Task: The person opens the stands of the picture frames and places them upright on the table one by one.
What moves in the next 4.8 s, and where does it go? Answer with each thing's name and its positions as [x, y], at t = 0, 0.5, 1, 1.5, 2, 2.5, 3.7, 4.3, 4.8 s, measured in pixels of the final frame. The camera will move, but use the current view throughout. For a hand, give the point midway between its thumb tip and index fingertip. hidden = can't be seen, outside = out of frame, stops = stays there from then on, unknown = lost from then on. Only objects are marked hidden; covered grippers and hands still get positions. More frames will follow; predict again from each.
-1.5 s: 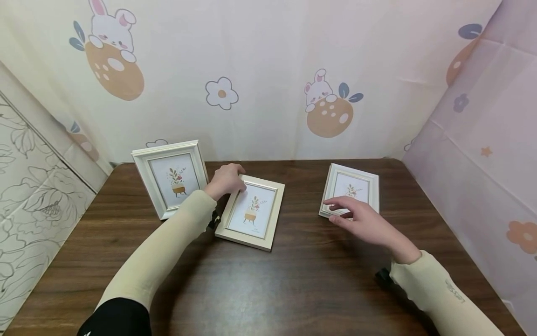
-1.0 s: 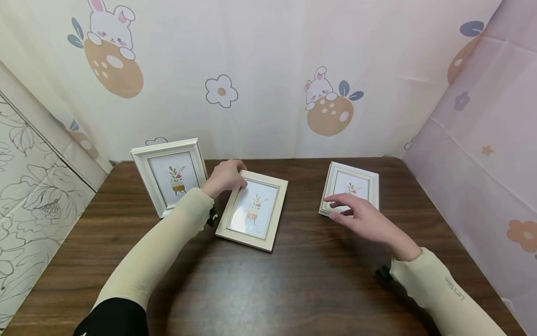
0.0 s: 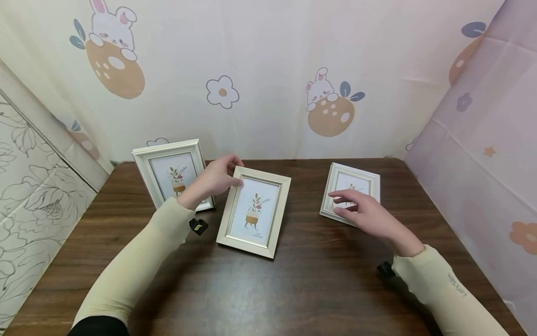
left hand: [250, 175] [246, 175] [241, 177] [239, 178] [236, 179] [236, 179] [233, 170] stops
right hand: [341, 204] [348, 195] [355, 190] [349, 200] [335, 210] [328, 214] [319, 220] [329, 211] [343, 203]

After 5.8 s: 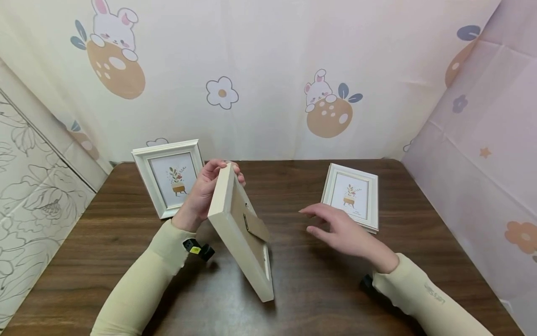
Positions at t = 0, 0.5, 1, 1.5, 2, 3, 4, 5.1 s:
right hand: [313, 222] [290, 233] [279, 230] [278, 232] [277, 231] [289, 227] [300, 223] [298, 225]

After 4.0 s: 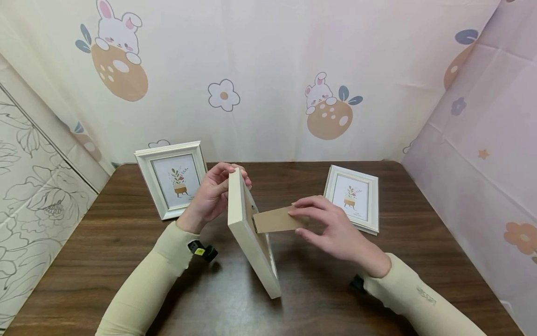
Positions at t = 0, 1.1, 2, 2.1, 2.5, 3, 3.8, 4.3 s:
cream wooden picture frame: [253, 231] [254, 230] [253, 225] [253, 222] [255, 209] [260, 189] [264, 183] [264, 182]
left hand: [241, 175] [241, 176] [236, 172] [235, 172] [233, 161] [237, 148] [242, 148] [245, 148]
right hand: [301, 224] [299, 226] [300, 224] [300, 224] [306, 223] [311, 225] [307, 242] [305, 245]

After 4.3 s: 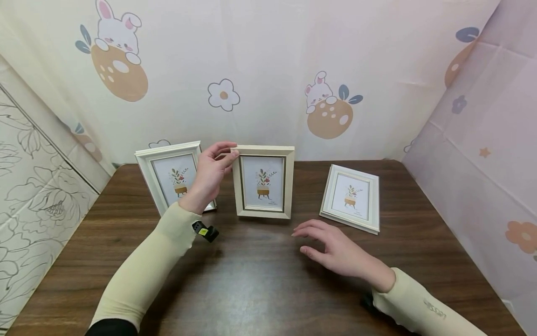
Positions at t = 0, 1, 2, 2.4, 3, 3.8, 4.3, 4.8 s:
left hand: [245, 148] [249, 152] [240, 154] [236, 156] [232, 171] [244, 196] [252, 211] [257, 224]
right hand: [305, 245] [306, 244] [310, 239] [319, 226] [336, 211] [359, 194] [374, 183] [381, 174]

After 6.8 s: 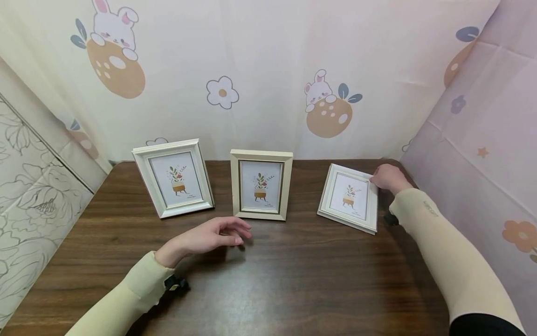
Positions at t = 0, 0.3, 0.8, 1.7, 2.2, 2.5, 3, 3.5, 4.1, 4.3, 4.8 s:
left hand: [254, 237] [255, 237] [252, 234] [236, 218] [226, 210] [222, 207] [221, 206] [225, 208] [230, 212] [232, 214] [237, 220]

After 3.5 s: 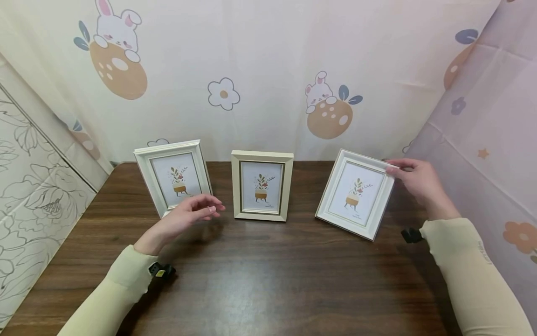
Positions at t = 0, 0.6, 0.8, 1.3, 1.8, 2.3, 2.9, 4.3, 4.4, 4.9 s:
white picture frame with gold trim: [355, 193] [356, 194] [355, 194] [356, 193] [356, 192] [352, 188] [347, 200] [345, 222] [345, 224] [348, 232]
left hand: [226, 208] [231, 212] [233, 214] [238, 220] [242, 226] [245, 228] [245, 227] [243, 221] [243, 223] [250, 225]
right hand: [396, 165] [399, 165] [400, 165] [401, 165] [400, 163] [403, 160] [397, 163] [386, 172] [386, 172] [380, 172]

